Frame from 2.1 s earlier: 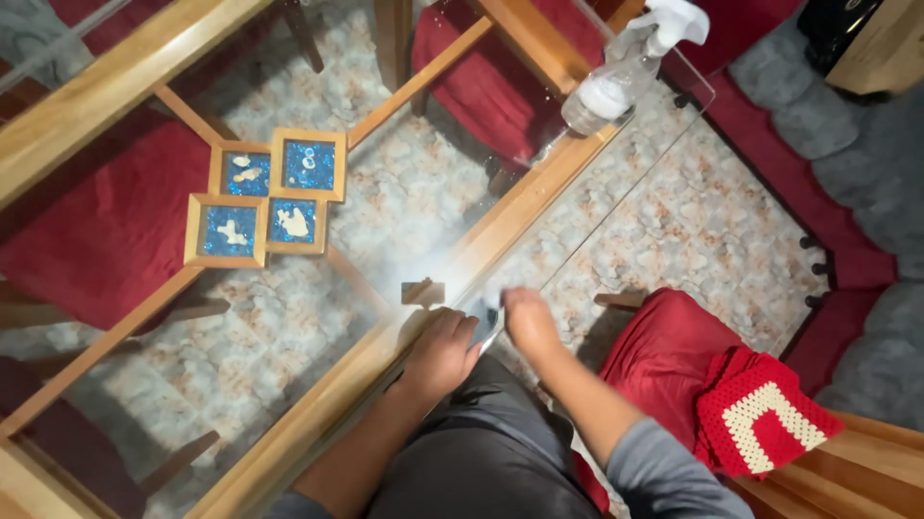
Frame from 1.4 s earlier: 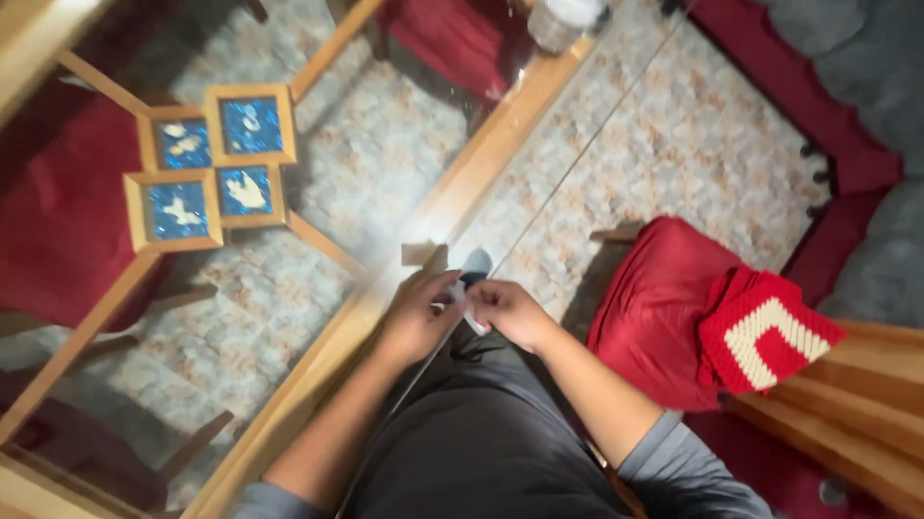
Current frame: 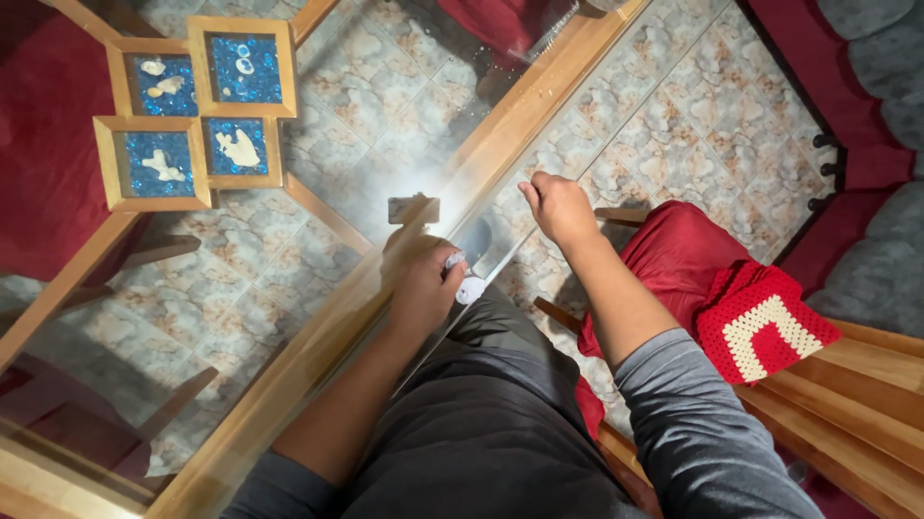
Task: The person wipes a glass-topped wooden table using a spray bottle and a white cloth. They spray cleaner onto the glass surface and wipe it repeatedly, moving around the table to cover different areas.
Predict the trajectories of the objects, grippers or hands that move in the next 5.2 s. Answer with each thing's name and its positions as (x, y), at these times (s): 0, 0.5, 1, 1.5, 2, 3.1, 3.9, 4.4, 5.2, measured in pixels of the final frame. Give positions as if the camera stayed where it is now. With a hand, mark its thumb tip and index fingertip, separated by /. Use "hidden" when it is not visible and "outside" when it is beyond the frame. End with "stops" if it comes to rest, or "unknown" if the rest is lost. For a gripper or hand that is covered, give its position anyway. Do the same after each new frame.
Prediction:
small crumpled white tissue wad: (465, 280) (463, 277) (487, 256) (509, 236) hidden hidden hidden hidden hidden
left hand: (467, 261)/(460, 251) (465, 262)/(457, 252) (477, 240)/(473, 226) (458, 258)/(453, 249) (458, 275)/(459, 260) (602, 281)/(599, 277) (680, 200)/(667, 204) (658, 205)/(649, 204) (640, 201)/(626, 198)
right hand: (522, 188)/(539, 196) (530, 181)/(540, 192) (523, 231)/(522, 221) (507, 247)/(504, 234) (582, 207)/(571, 210) (632, 150)/(616, 156) (618, 176)/(617, 175) (562, 176)/(561, 171) (629, 109)/(628, 112)

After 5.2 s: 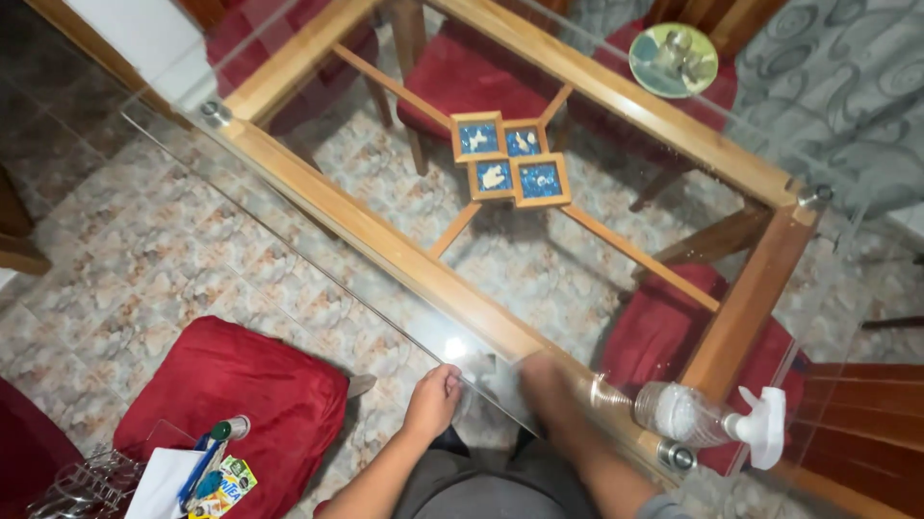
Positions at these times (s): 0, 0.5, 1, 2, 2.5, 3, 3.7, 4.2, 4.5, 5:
clear spray bottle with white trigger: (705, 418) (705, 418) (705, 418) (705, 418) (705, 418) outside (898, 458) (921, 445) (885, 432) (885, 432)
small crumpled white tissue wad: hidden hidden hidden (513, 383) (626, 439) (788, 505) (782, 500) (776, 500) (788, 499) (811, 508)
left hand: (457, 390)/(458, 378) (429, 373)/(434, 369) (450, 374)/(451, 368) (502, 398)/(511, 377) (621, 442)/(630, 418) (783, 511)/(793, 475) (783, 508)/(776, 494) (780, 512)/(769, 498) (791, 512)/(779, 498) outside/(806, 489)
right hand: (526, 370)/(524, 370) (502, 372)/(503, 366) (490, 340)/(489, 349) (529, 380)/(527, 387) (675, 470)/(698, 464) (839, 472)/(883, 458) (907, 435)/outside outside (890, 459)/(899, 457) (816, 516)/(817, 496)

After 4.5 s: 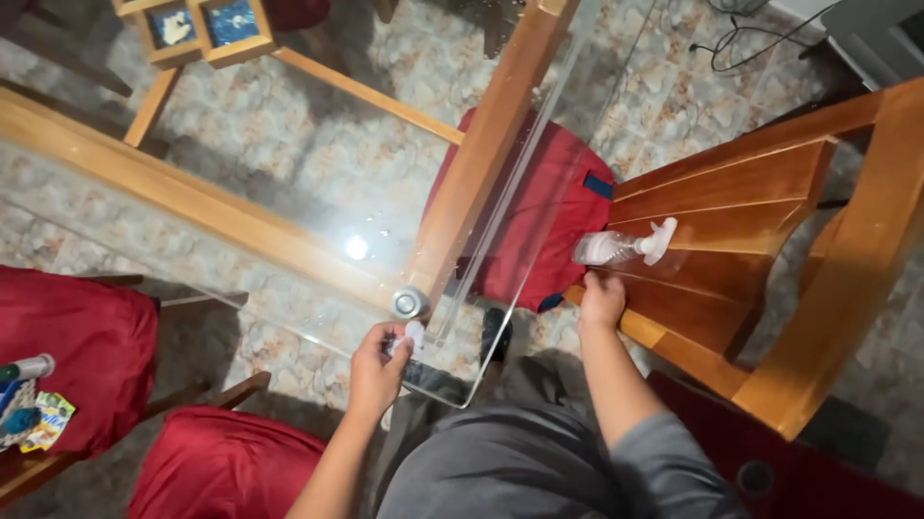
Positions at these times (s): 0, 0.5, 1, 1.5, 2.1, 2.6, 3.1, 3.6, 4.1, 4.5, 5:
small crumpled white tissue wad: (411, 336) (362, 343) (344, 356) (543, 80) outside (385, 288) (413, 239) (441, 190) (442, 224) hidden hidden
left hand: (409, 348)/(405, 338) (365, 356)/(358, 326) (352, 358)/(348, 359) (390, 263)/(395, 260) (399, 214)/(401, 213) (301, 295)/(303, 289) (272, 426)/(270, 423) (294, 444)/(291, 438) (300, 456)/(299, 448) (285, 470)/(284, 462) (272, 470)/(270, 460)
right hand: (583, 270)/(599, 265) (373, 349)/(371, 329) (340, 379)/(337, 351) (548, 83)/(543, 77) outside (402, 293)/(408, 292) (366, 290)/(363, 290) (451, 209)/(436, 206) (441, 244)/(436, 248) (368, 379)/(363, 382) (277, 404)/(278, 400)

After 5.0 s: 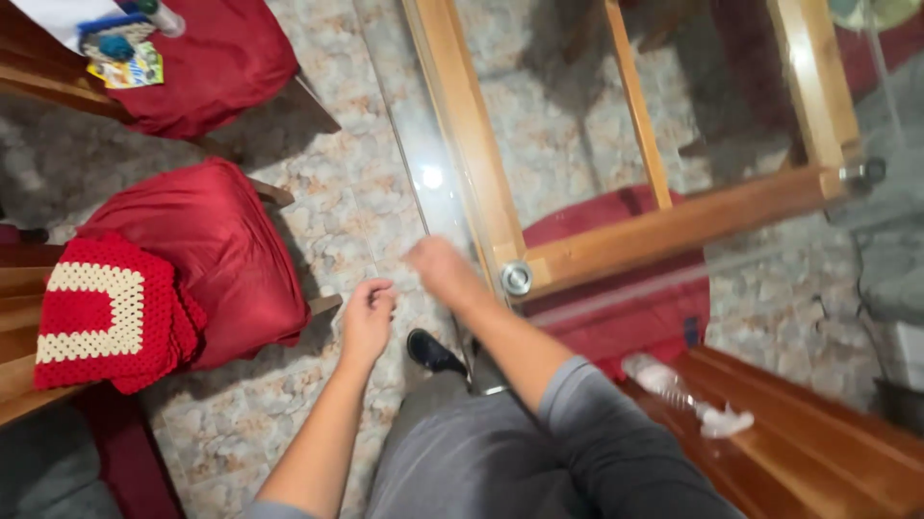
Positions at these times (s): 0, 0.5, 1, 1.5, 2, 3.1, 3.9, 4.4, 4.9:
small crumpled white tissue wad: hidden hidden hidden hidden hidden (378, 202) (175, 226) (153, 173) (137, 174)
left hand: (388, 294)/(388, 285) (384, 278)/(384, 272) (388, 250)/(388, 244) (381, 228)/(380, 221) (376, 222)/(376, 215) (327, 221)/(332, 211) (137, 211)/(137, 202) (104, 126)/(101, 132) (76, 117)/(79, 126)
right hand: (427, 254)/(428, 252) (415, 253)/(407, 251) (428, 205)/(416, 200) (448, 134)/(443, 135) (489, 68)/(487, 71) (372, 193)/(366, 183) (191, 102)/(193, 109) outside outside

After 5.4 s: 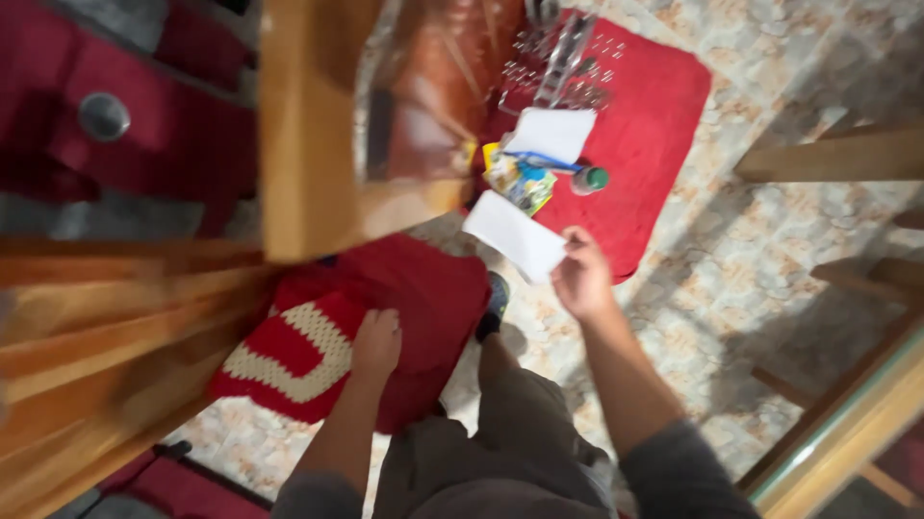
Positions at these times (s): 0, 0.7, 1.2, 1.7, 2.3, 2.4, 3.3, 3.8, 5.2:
small crumpled white tissue wad: (417, 277) (418, 225) (407, 144) stops
white paper napkin sheet: (514, 236) (492, 412) outside outside outside outside outside outside outside
left hand: (398, 325)/(395, 313) (404, 291)/(409, 277) outside outside outside outside outside outside outside
right hand: (565, 250)/(567, 239) (522, 453)/(525, 452) outside outside outside outside outside outside outside

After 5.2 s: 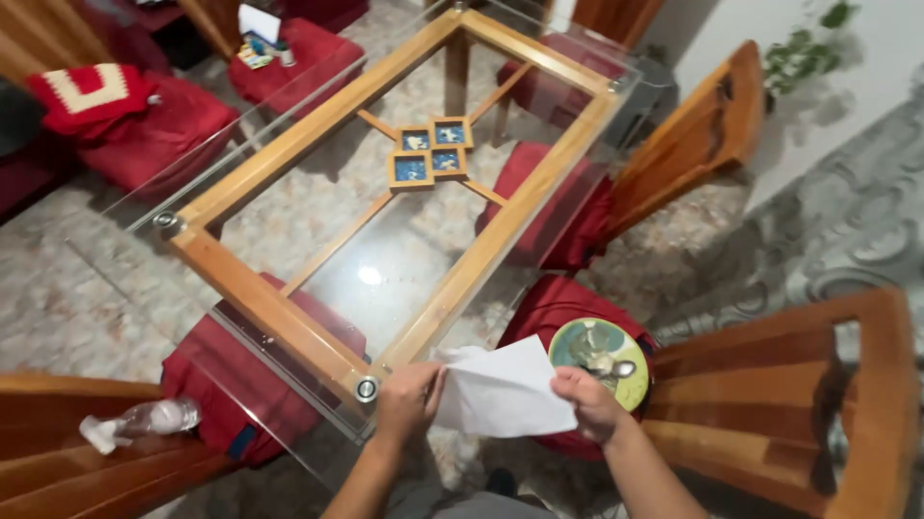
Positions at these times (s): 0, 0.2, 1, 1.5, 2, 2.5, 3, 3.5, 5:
white paper napkin sheet: (502, 389) (494, 358) (590, 82) (495, 107) (486, 84) (520, 88) (512, 110) (480, 144) (461, 139)
left hand: (444, 372)/(445, 369) (452, 337)/(456, 351) (453, 129)/(445, 131) (451, 126)/(443, 125) (459, 136)/(448, 132) (459, 143)/(446, 136) (461, 148)/(447, 140) (463, 152)/(447, 141) (405, 186)/(386, 172)
right hand: (556, 386)/(539, 377) (572, 303)/(547, 291) (607, 112)/(603, 88) (488, 123)/(484, 103) (455, 96)/(456, 74) (494, 101)/(493, 97) (500, 116)/(488, 121) (482, 163)/(466, 153) (451, 163)/(444, 154)

